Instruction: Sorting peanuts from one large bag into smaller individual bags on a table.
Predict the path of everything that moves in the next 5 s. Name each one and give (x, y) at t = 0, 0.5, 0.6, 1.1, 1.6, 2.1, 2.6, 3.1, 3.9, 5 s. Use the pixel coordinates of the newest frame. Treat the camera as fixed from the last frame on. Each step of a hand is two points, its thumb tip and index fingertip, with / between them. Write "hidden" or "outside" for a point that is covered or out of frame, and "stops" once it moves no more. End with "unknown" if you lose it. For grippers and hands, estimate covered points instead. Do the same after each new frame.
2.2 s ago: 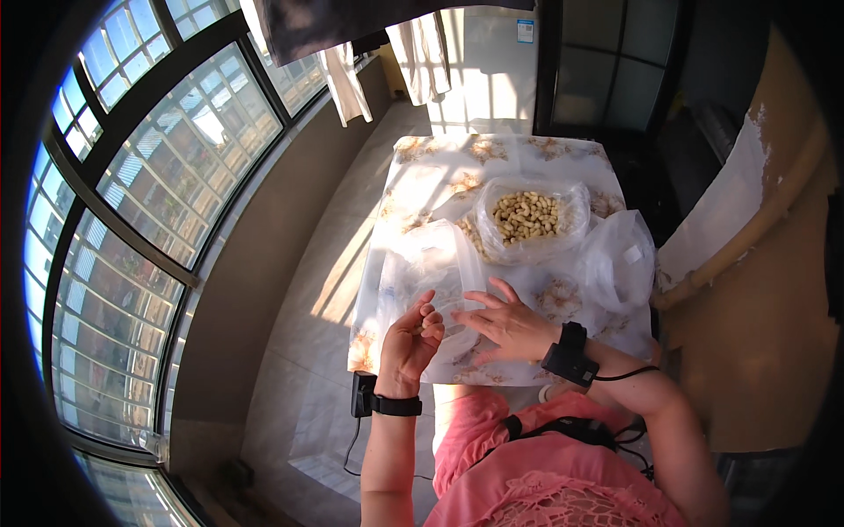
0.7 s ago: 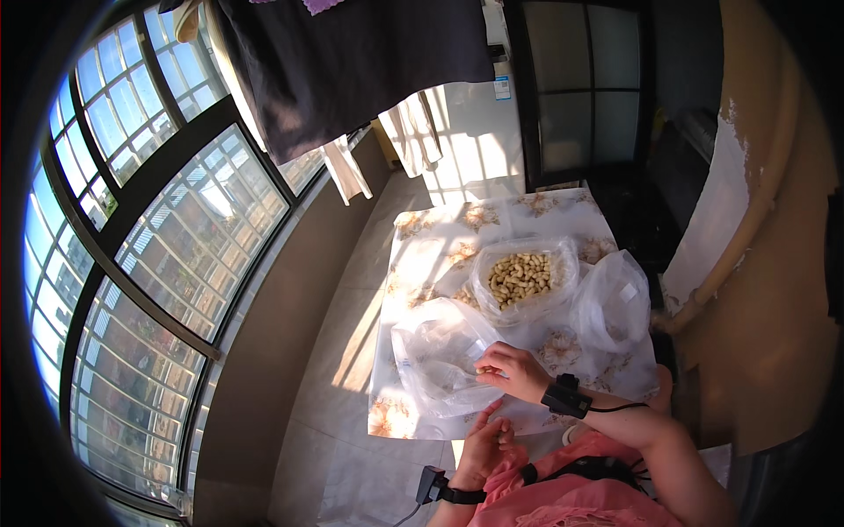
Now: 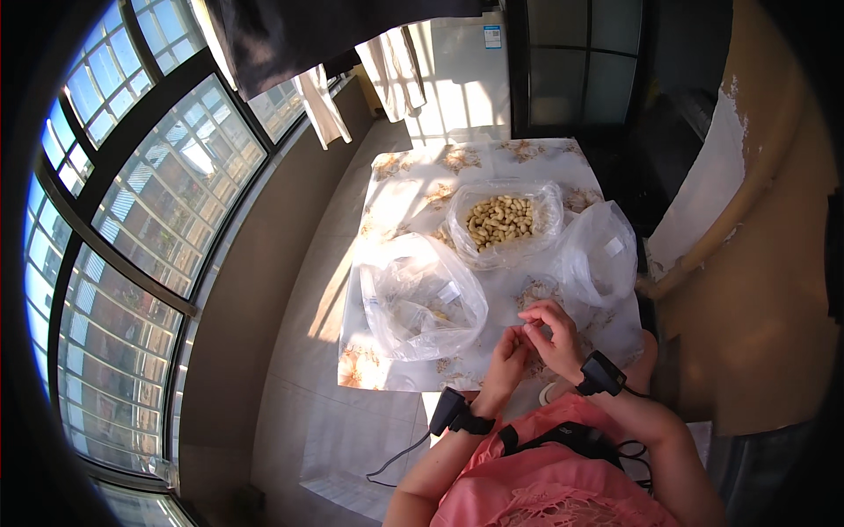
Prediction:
left hand: (526, 343)/(531, 333) (537, 356)/(541, 338) (532, 352)/(537, 337) (512, 371)/(520, 347) (479, 382)/(520, 350) (508, 344)/(513, 345) (563, 374)/(556, 354) (571, 375)/(557, 360) (511, 313)/(520, 319) (507, 317)/(508, 314)
right hand: (531, 326)/(525, 316) (494, 427)/(465, 388) (492, 426)/(460, 394) (487, 427)/(462, 412) (488, 426)/(465, 419) (494, 344)/(486, 336) (517, 311)/(516, 307) (514, 312)/(513, 308) (522, 315)/(518, 308) (517, 332)/(514, 319)

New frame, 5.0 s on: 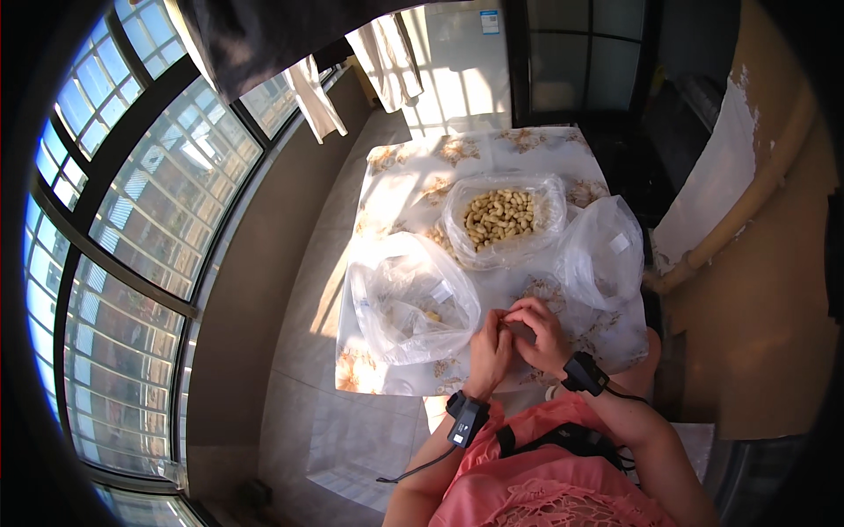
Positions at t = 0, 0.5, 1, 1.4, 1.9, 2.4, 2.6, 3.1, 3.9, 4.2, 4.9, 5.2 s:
translucent plastic bag: (413, 299) (413, 299) (413, 299) (413, 299) (413, 299) (413, 299) (413, 299) (413, 299) (429, 292) (420, 294) (410, 297) (410, 297)
peanut in shell: hidden hidden (506, 322) (506, 323) (508, 322) (508, 324) (510, 322) (463, 314) hidden hidden hidden hidden
left hand: (505, 318)/(507, 314) (505, 331)/(503, 313) (509, 334)/(504, 318) (503, 327)/(502, 324) (499, 326)/(501, 328) (498, 323)/(501, 323) (498, 323)/(501, 323) (512, 333)/(508, 315) (512, 339)/(500, 311) (516, 338)/(503, 309) (502, 337)/(496, 311) (507, 337)/(496, 309)
right hand: (516, 333)/(513, 320) (515, 334)/(508, 320) (515, 321)/(517, 317) (517, 321)/(518, 318) (511, 329)/(515, 321) (521, 318)/(520, 322) (517, 322)/(514, 315) (470, 323)/(463, 298) (445, 359)/(436, 342) (443, 361)/(439, 335) (517, 330)/(506, 321) (512, 338)/(493, 327)

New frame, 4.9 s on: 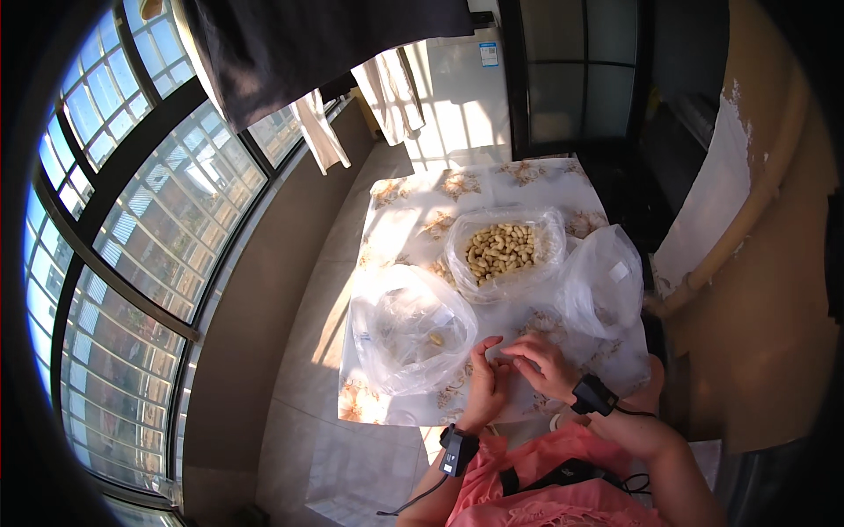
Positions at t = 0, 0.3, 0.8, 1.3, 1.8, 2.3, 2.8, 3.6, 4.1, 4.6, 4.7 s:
translucent plastic bag: (601, 282) (601, 282) (601, 282) (601, 282) (601, 282) (601, 282) (601, 282) (606, 297) (599, 325) stops
peanut in shell: hidden hidden hidden (510, 357) (511, 354) (507, 357) (584, 341) hidden hidden hidden hidden
left hand: (504, 369)/(497, 343) (509, 369)/(497, 342) (511, 368)/(495, 340) (512, 366)/(504, 353) (513, 362)/(507, 354) (512, 364)/(505, 353) (509, 367)/(503, 352) (540, 339)/(534, 329) (543, 347)/(538, 322) (574, 344)/(582, 337) (561, 348)/(571, 338)
right hand: (518, 361)/(508, 353) (514, 370)/(495, 359) (511, 373)/(499, 359) (519, 356)/(517, 352) (520, 353)/(518, 353) (517, 357)/(513, 355) (586, 348)/(585, 334) (596, 350)/(586, 344) (576, 364)/(576, 348) (567, 366)/(574, 338) (571, 369)/(579, 339)

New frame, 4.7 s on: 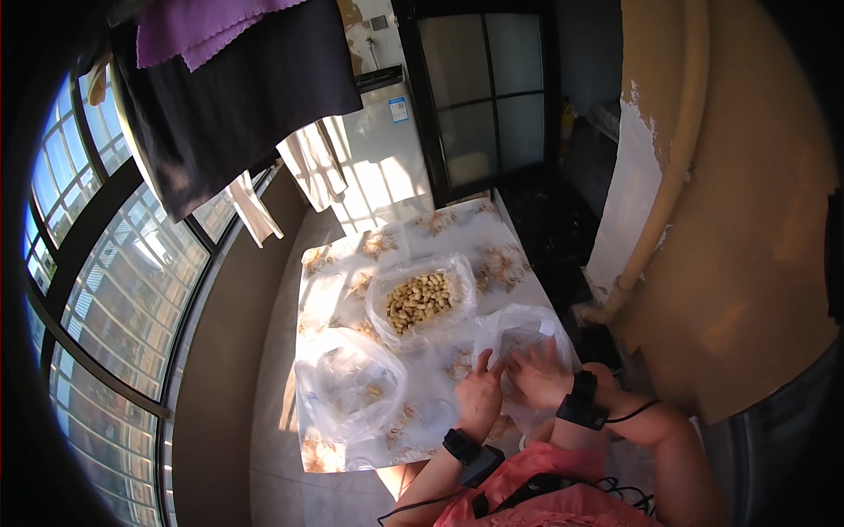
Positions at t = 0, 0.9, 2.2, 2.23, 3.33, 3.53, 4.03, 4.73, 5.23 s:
peanut in shell: hidden hidden hidden hidden (459, 396) (459, 396) (524, 337) hidden hidden
left hand: (494, 377)/(502, 366) (479, 391)/(493, 375) (441, 401)/(437, 388) (440, 400)/(437, 386) (452, 402)/(451, 398) (452, 401)/(449, 395) (464, 400)/(462, 396) stops
right hand: (513, 393)/(514, 365) (526, 390)/(508, 359) (456, 420)/(455, 410) (454, 418)/(453, 408) (462, 401)/(461, 391) (461, 402)/(461, 392) (528, 345)/(529, 334) (471, 387)/(463, 377) (446, 372)/(439, 361)

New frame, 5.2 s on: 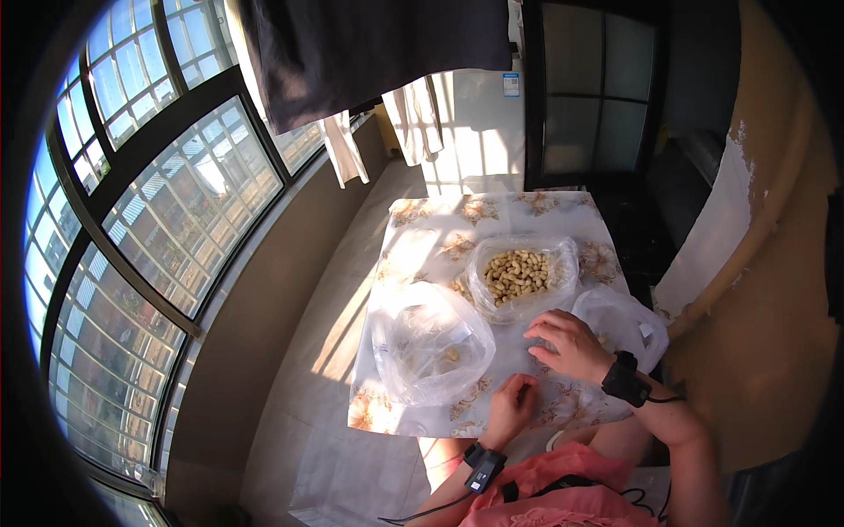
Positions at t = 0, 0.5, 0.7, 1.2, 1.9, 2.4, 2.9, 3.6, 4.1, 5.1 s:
small handful of peanuts: hidden hidden hidden (521, 286) (533, 278) (542, 280) (551, 381) hidden hidden hidden
left hand: (535, 388)/(535, 382) (534, 389)/(535, 384) (534, 390)/(534, 385) (535, 388)/(536, 382) (536, 386)/(537, 380) (537, 386)/(538, 380) (524, 380)/(525, 365) (511, 366)/(539, 370) (520, 367)/(539, 375) (571, 368)/(581, 359)
right hand: (535, 351)/(533, 338) (524, 288)/(520, 275) (515, 299)/(509, 268) (527, 294)/(518, 288) (529, 279)/(527, 275) (535, 283)/(533, 276) (555, 386)/(552, 380) (538, 394)/(525, 378) (541, 396)/(536, 380) (569, 398)/(570, 382)

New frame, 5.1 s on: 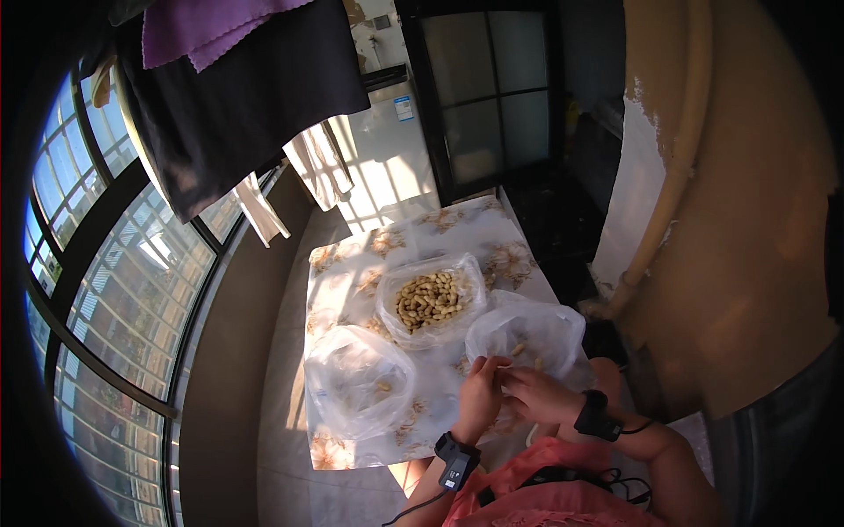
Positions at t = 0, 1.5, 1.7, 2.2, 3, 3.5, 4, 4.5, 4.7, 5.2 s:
left hand: (499, 372)/(507, 362) (469, 381)/(485, 375) (467, 378)/(482, 366) (462, 389)/(456, 383) (456, 389)/(449, 380) (444, 390)/(443, 378) (442, 390)/(444, 378) (442, 391)/(448, 379) (442, 391)/(446, 381) (442, 391)/(444, 392)
right hand: (506, 401)/(503, 386) (516, 385)/(502, 356) (511, 380)/(507, 354) (512, 388)/(505, 368) (462, 401)/(449, 387) (454, 407)/(444, 395) (456, 404)/(448, 395) stops

